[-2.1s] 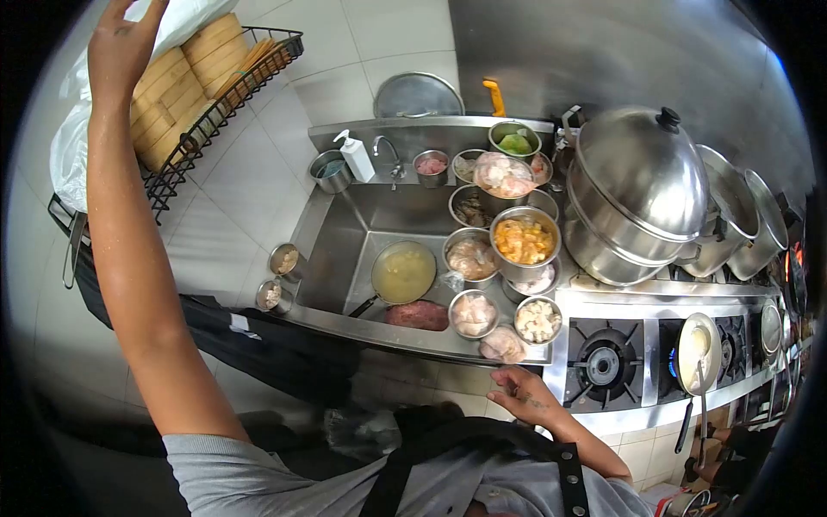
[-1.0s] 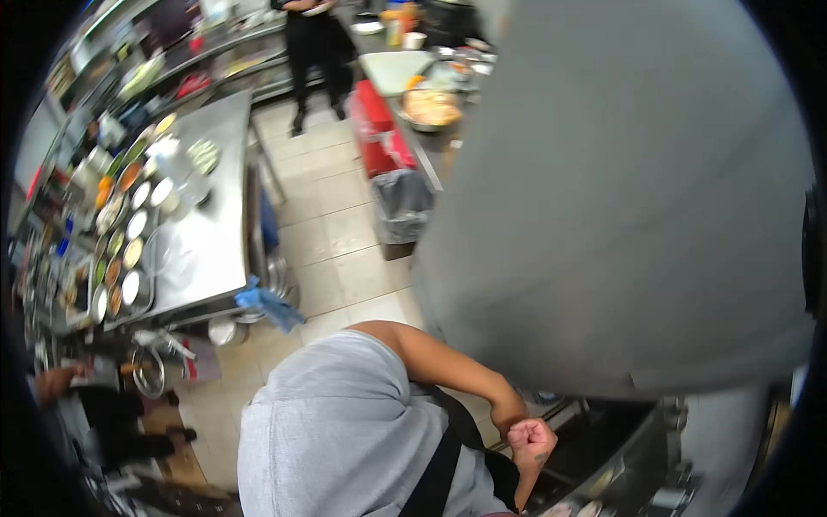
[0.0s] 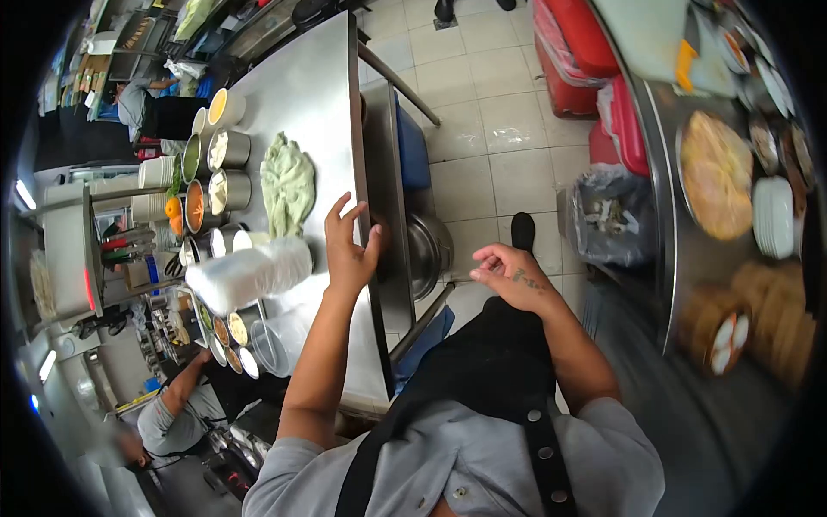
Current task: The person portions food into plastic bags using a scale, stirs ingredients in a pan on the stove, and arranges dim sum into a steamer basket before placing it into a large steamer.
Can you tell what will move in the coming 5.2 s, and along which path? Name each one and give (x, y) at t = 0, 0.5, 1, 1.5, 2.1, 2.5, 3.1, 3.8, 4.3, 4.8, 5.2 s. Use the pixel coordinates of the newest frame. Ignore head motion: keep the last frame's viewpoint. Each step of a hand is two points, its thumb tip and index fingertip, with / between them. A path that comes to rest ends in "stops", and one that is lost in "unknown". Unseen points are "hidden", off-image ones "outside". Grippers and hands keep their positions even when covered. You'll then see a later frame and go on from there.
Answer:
round steel bowl of bagged meat: (715, 174) (715, 174) (715, 174) (715, 174) (702, 178) (490, 242) (338, 339) (269, 319) hidden hidden hidden
knotted plastic bag of marinated meat: (721, 202) (721, 202) (721, 202) (721, 202) (710, 201) (514, 261) (335, 322) (263, 298) hidden hidden hidden
left hand: (376, 228)/(363, 206) (367, 166)/(352, 153) (360, 175)/(344, 160) (353, 178)/(339, 164) (317, 356)/(312, 354) (332, 360)/(324, 341) (330, 384)/(342, 374) (275, 318)/(266, 313) (319, 83)/(320, 75) outside unknown
right hand: (476, 274)/(480, 256) (485, 152)/(488, 157) (708, 123)/(727, 120) (695, 206)/(667, 204) (684, 216)/(673, 212) (526, 298)/(519, 276) (356, 322)/(367, 315) (295, 176)/(280, 166) (276, 17)/(283, 20) unknown

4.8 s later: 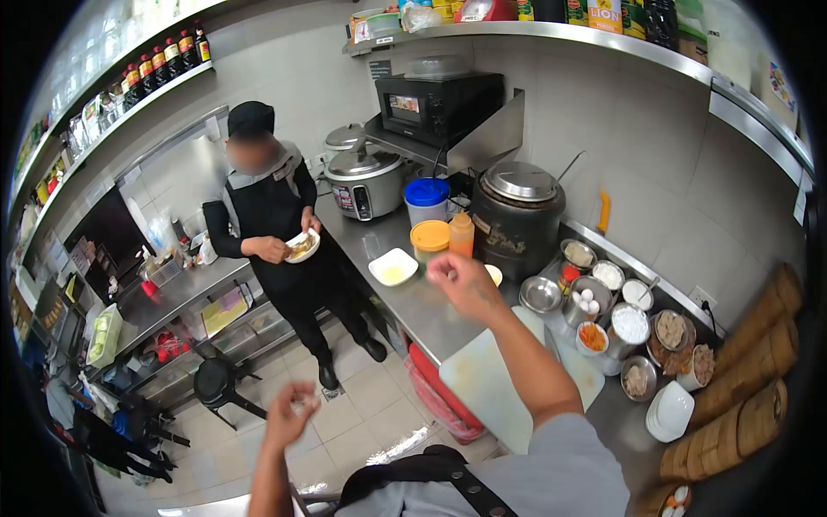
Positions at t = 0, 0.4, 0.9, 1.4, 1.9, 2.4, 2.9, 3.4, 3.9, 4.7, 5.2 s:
red kitchen scale: (486, 10) (488, 11) (489, 12) (478, 1) outside (538, 18) outside outside outside stops
left hand: (318, 404)/(312, 392) (460, 118)/(440, 94) (491, 10)/outside (495, 14)/(462, 1) (466, 2)/outside (503, 47)/(515, 20) outside outside unknown
right hand: (431, 276)/(433, 269) (527, 348)/(528, 344) (542, 430)/(541, 432) (478, 407)/(481, 420) (473, 387)/(480, 399) (500, 314)/(568, 319) outside outside outside unknown

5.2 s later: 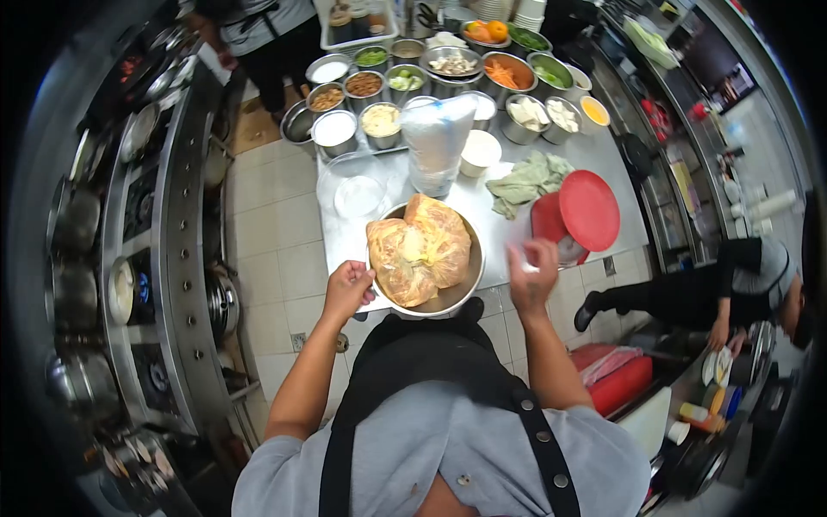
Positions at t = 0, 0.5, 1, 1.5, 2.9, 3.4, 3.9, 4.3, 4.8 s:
knotted plastic bag of marinated meat: (441, 240) (441, 242) (434, 235) (434, 235) (450, 251) (452, 251) (454, 266) stops
red kitchen scale: (574, 220) (574, 224) (535, 236) (534, 226) (536, 198) stops
light green cloth: (527, 181) (527, 181) (557, 171) (571, 168) (598, 187) stops
left hand: (372, 271)/(367, 272) (373, 270)/(367, 269) (490, 286)/(473, 254) (544, 266)/(531, 240) (380, 267)/(362, 250) (446, 253)/(433, 244) (458, 232)/(442, 245) (453, 223)/(440, 237) (439, 250)/(425, 260)
right hand: (506, 253)/(527, 241) (544, 248)/(575, 228) (568, 185)/(567, 169) (580, 185)/(585, 176) (455, 231)/(457, 226) (468, 251)/(461, 231) (473, 261)/(456, 231) (452, 272)/(440, 254) (466, 268)/(454, 259)

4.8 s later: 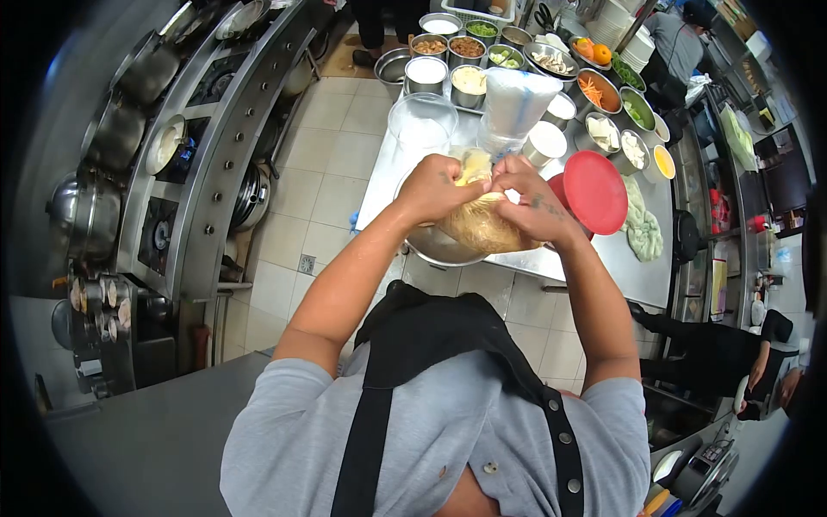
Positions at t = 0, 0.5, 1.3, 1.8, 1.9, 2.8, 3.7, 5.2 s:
knotted plastic bag of marinated meat: (485, 218) (458, 227) (454, 228) (460, 229) (465, 224) (460, 228) (460, 228) (467, 221)
small clear plastic bag: hidden hidden hidden hidden hidden (520, 68) (412, 191) (376, 266)
left hand: (480, 187)/(463, 193) (443, 202)/(425, 200) (405, 201)/(404, 200) (412, 213)/(411, 211) (423, 218)/(415, 209) (413, 223)/(413, 216) (386, 188)/(392, 187) (364, 242)/(359, 242)
right hand: (498, 206)/(491, 197) (477, 215)/(480, 208) (491, 225)/(498, 221) (500, 222)/(499, 212) (501, 190)/(500, 165) (541, 35)/(541, 34) (490, 156)/(479, 162) (469, 211)/(469, 208)

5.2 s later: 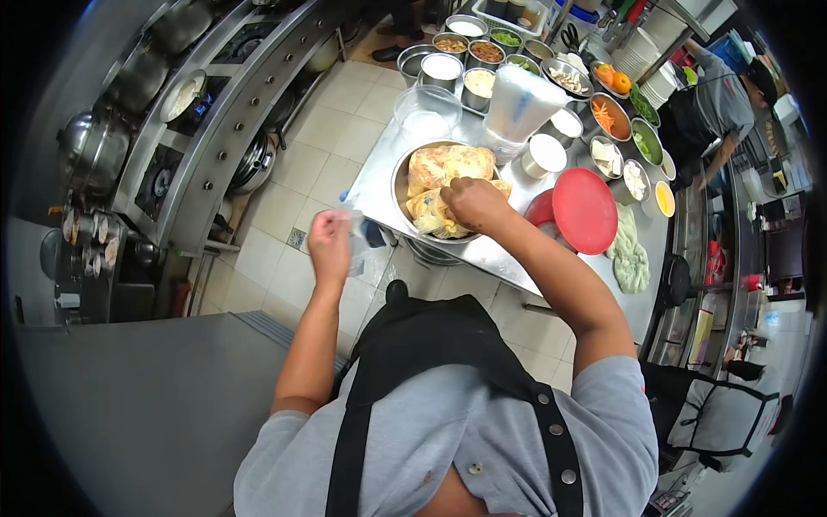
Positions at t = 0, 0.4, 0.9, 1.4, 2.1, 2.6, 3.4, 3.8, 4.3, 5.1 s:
knotted plastic bag of marinated meat: (446, 211) (450, 215) (450, 214) (456, 214) (462, 210) (465, 216) stops
small clear plastic bag: (351, 240) (370, 216) (370, 212) (380, 209) (382, 211) (358, 222) (391, 197) (367, 213) (369, 215) (392, 207)
piece of marinated meat: hidden hidden hidden hidden hidden (475, 196) (506, 144) (373, 193) (371, 230) (383, 234)
left hand: (345, 215)/(340, 214) (419, 225)/(414, 205) (425, 226)/(428, 202) (437, 231)/(438, 203) (441, 223)/(436, 202) (350, 201)/(350, 197) (383, 180)/(384, 178) (345, 177)/(354, 172) (344, 194)/(348, 195) (371, 176)/(376, 179)
right hand: (453, 204)/(454, 201) (463, 203)/(465, 199) (461, 205)/(463, 199) (469, 196)/(469, 187) (480, 189)/(472, 160) (475, 201)/(477, 188) (511, 144)/(514, 134) (380, 206)/(386, 183) (407, 193)/(401, 181) (486, 177)/(484, 170)

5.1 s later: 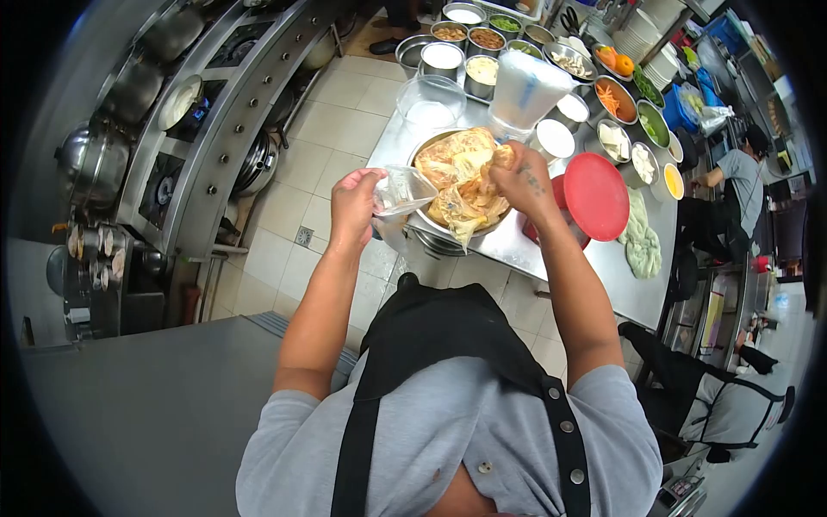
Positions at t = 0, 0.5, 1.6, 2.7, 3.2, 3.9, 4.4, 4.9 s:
small clear plastic bag: (401, 202) (404, 200) (383, 176) (641, 199) (630, 187) (622, 187) (620, 196) (623, 198)
piece of marinated meat: (393, 230) (395, 235) (389, 212) (633, 231) (627, 222) (620, 214) (622, 221) (621, 225)
piece of marinated meat: (501, 160) (516, 116) (373, 175) (635, 214) (627, 204) (619, 197) (617, 205) (616, 211)
piece of marinated meat: hidden hidden hidden hidden (531, 182) (678, 182) (625, 170) (619, 195)
left hand: (378, 171)/(383, 173) (388, 170)/(392, 172) (349, 140)/(360, 140) (649, 144)/(644, 148) (629, 146)/(609, 140) (620, 134)/(613, 134) (609, 136)/(606, 139) (618, 145)/(616, 149)
right hand: (495, 166)/(494, 159) (519, 109)/(511, 102) (463, 157)/(461, 139) (506, 179)/(520, 161) (518, 168)/(523, 162) (699, 186)/(690, 157) (625, 186)/(627, 158) (633, 185)/(633, 186)

